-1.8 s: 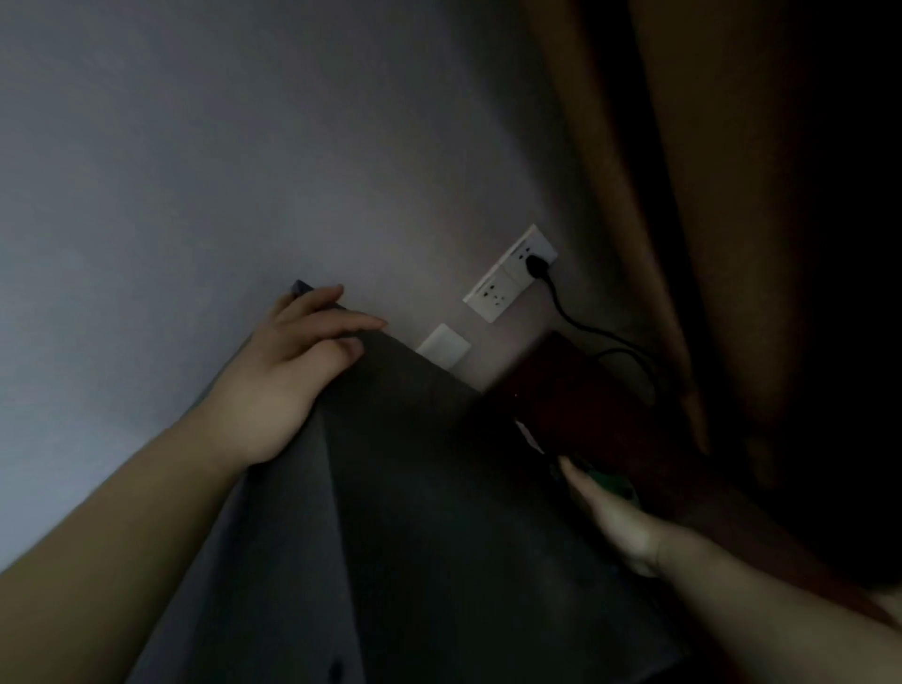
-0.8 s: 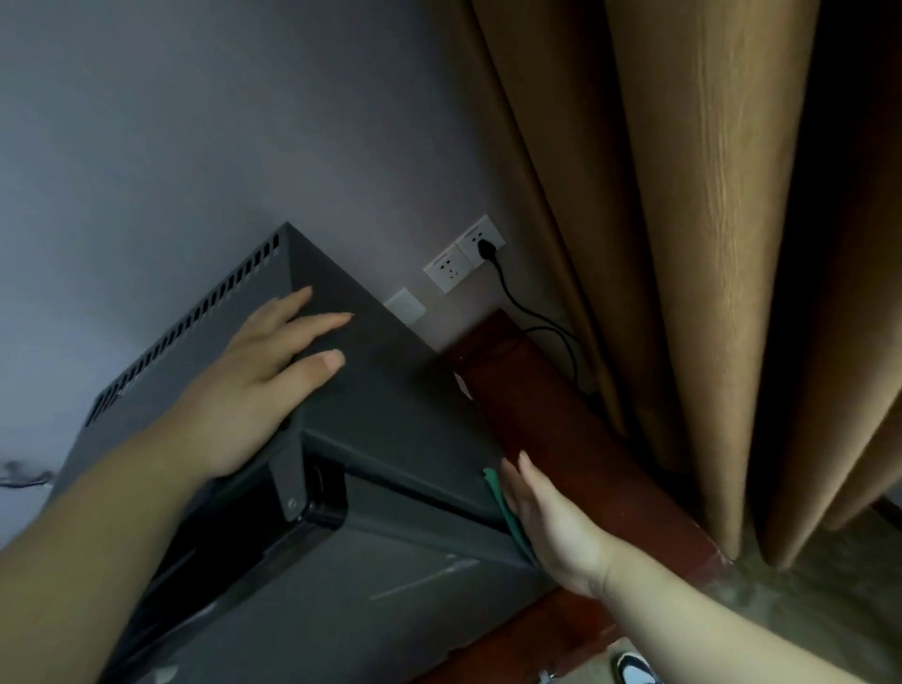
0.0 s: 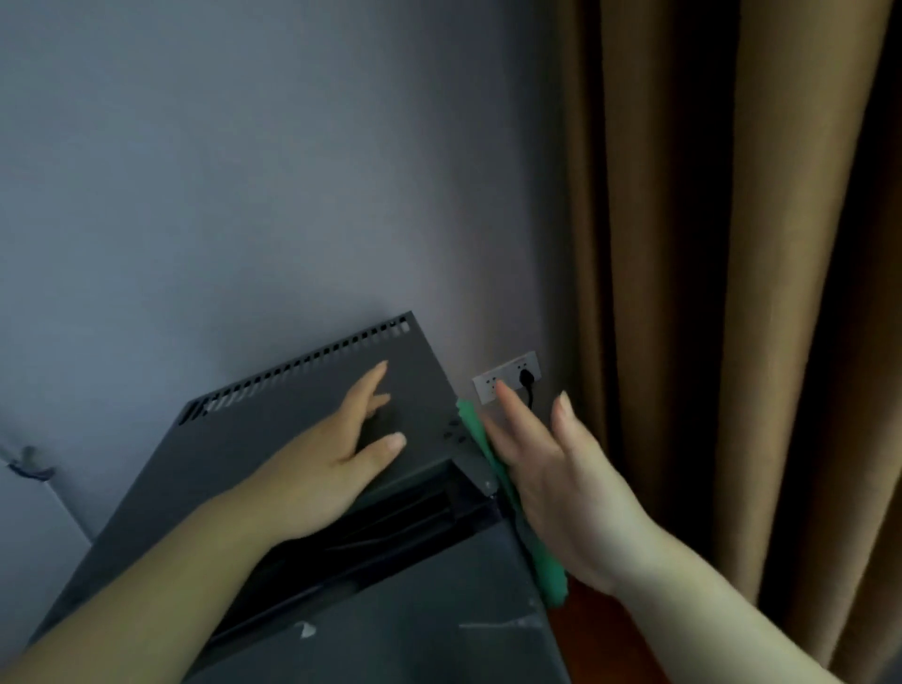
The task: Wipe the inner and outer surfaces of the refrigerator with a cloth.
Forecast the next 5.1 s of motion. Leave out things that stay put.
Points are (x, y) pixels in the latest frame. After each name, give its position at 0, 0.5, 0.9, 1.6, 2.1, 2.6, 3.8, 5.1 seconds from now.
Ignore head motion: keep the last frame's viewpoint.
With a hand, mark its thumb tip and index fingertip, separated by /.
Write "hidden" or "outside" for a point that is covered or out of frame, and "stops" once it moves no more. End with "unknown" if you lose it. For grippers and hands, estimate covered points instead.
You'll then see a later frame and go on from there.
green cleaning cloth: (510, 501) (375, 447) (245, 488) (163, 544) (174, 526) (324, 441) (367, 359) (114, 500)
left hand: (403, 435)/(384, 357) (160, 533)/(140, 451) (53, 624)/(9, 528) (114, 631)/(138, 529) (193, 536)/(234, 460) (358, 465)/(376, 426) (400, 382)/(403, 354) (97, 531)/(143, 491)
right hand: (529, 397)/(480, 384) (207, 483)/(262, 441) (67, 526)/(169, 471) (157, 492)/(220, 452) (255, 376)/(273, 380) (423, 480)/(422, 375) (399, 391)/(421, 322) (186, 500)/(205, 419)

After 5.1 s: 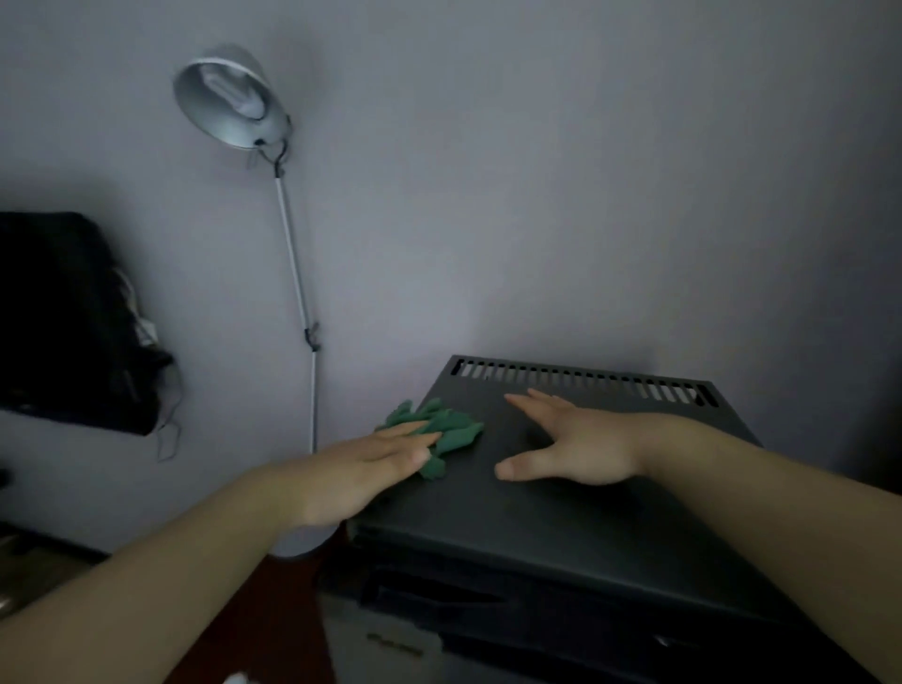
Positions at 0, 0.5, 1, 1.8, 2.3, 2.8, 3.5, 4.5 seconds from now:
green cleaning cloth: (434, 430) (365, 507) (357, 455) (458, 406) (421, 369) (453, 355) (427, 380) (394, 404)
left hand: (428, 455)/(444, 431) (281, 519)/(368, 477) (330, 457)/(368, 450) (457, 419)/(454, 396) (424, 379)/(438, 354) (441, 358)/(466, 349) (427, 390)/(450, 375) (399, 430)/(417, 397)
right hand: (500, 473)/(507, 395) (433, 527)/(436, 431) (373, 465)/(414, 404) (396, 400)/(441, 371) (397, 399)/(446, 366) (396, 398)/(451, 360) (397, 394)/(447, 368) (398, 395)/(447, 372)

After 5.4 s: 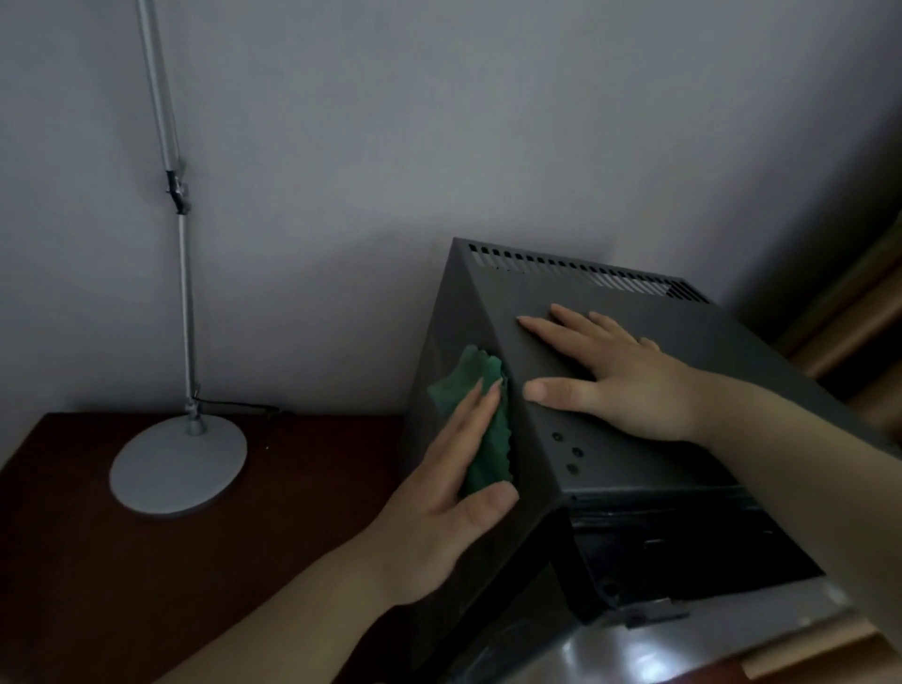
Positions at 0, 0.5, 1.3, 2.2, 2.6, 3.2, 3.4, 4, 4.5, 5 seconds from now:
green cleaning cloth: (475, 412) (480, 418) (526, 645) (470, 682) outside (587, 633) (608, 614) outside (813, 606) outside
left hand: (516, 478)/(495, 385) (523, 482)/(499, 387) outside/(516, 562) outside/(510, 645) outside outside/(648, 645) outside/(609, 624) outside outside/(803, 608) outside
right hand: (529, 387)/(518, 314) (567, 462)/(544, 349) (632, 562)/(596, 426) outside/(667, 540) outside/(665, 560) outside/(784, 609) outside/(854, 651) outside outside outside

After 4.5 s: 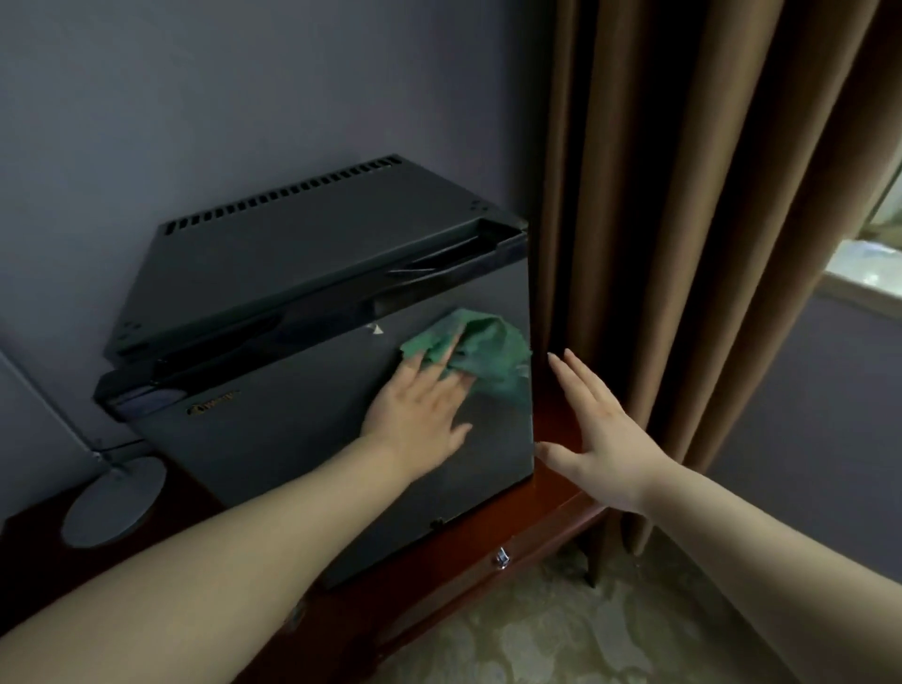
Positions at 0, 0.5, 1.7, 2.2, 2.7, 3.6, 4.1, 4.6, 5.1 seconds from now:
green cleaning cloth: (476, 350) (356, 510) (116, 329) (84, 357) (117, 323) (148, 290) (138, 252) (181, 333) (176, 341)
left hand: (476, 417)/(475, 356) (355, 576)/(352, 518) (92, 350)/(178, 326) (60, 387)/(144, 344) (124, 338)/(173, 317) (124, 291)/(172, 276) (124, 249)/(165, 239) (177, 330)/(215, 318) (172, 340)/(214, 327)
right hand: (534, 447)/(551, 351) (454, 525)/(412, 434) (108, 333)/(107, 285) (52, 374)/(59, 310) (65, 327)/(83, 296) (86, 285)/(122, 230) (94, 285)/(124, 221) (81, 283)/(129, 235) (87, 285)/(132, 240)

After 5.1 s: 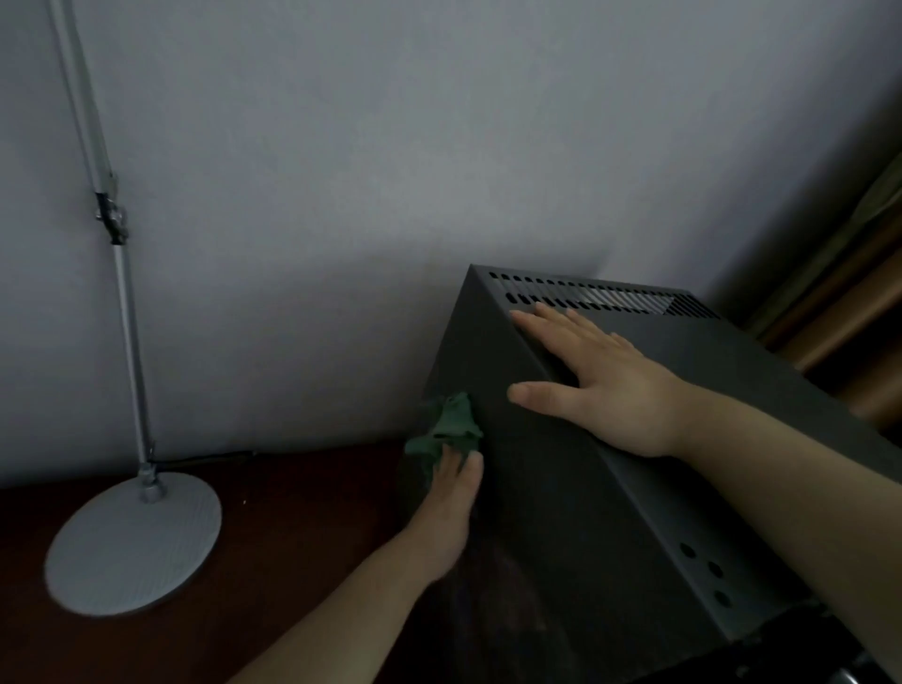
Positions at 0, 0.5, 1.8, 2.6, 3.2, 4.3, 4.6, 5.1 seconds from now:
green cleaning cloth: (447, 430) (431, 375) (426, 463) (416, 490) (468, 565) (505, 581) (533, 648) outside
left hand: (487, 452)/(477, 418) (485, 387)/(449, 370) (477, 451)/(403, 412) (509, 542)/(447, 450) outside/(501, 507) outside/(532, 505) outside/(566, 579) outside
right hand: (515, 388)/(510, 308) (516, 392)/(506, 312) (511, 394)/(503, 314) (511, 394)/(504, 315) (552, 503)/(525, 379) (686, 656)/(631, 467) (681, 656)/(629, 470) (699, 663)/(648, 496)

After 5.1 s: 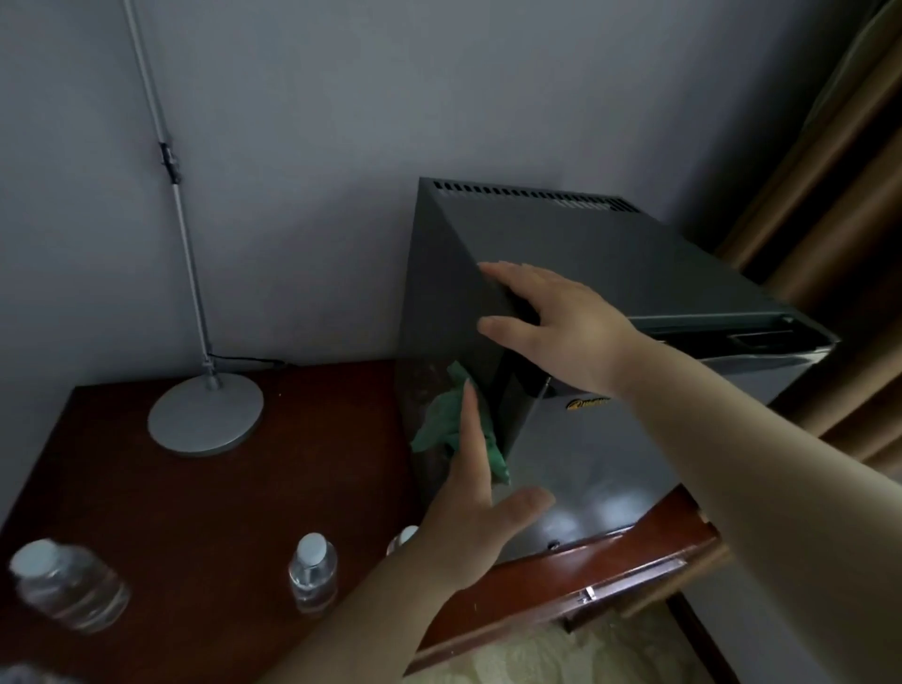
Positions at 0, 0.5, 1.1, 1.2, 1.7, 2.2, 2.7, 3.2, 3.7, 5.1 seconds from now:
green cleaning cloth: (454, 423) (462, 380) (451, 496) (451, 506) (432, 524) (418, 511) (406, 514) (410, 507) (413, 501) (403, 343)
small clear water bottle with white cap: (402, 543) (402, 543) (402, 543) (402, 543) (402, 543) (402, 543) (402, 543) (369, 543) (378, 539) (378, 539)
left hand: (562, 490)/(477, 377) (616, 517)/(498, 359) (559, 548)/(466, 448) (563, 558)/(466, 457) (536, 551)/(443, 475) (515, 563)/(440, 481) (509, 570)/(483, 522) (491, 577)/(460, 531) (500, 577)/(436, 479) (463, 398)/(431, 327)
right hand: (478, 315)/(478, 261) (527, 260)/(530, 216) (484, 353)/(503, 275) (489, 385)/(506, 294) (498, 468)/(496, 358) (469, 507)/(439, 439) (395, 543)/(383, 514) (374, 521)/(360, 504) (474, 494)/(442, 429) (414, 325)/(411, 242)

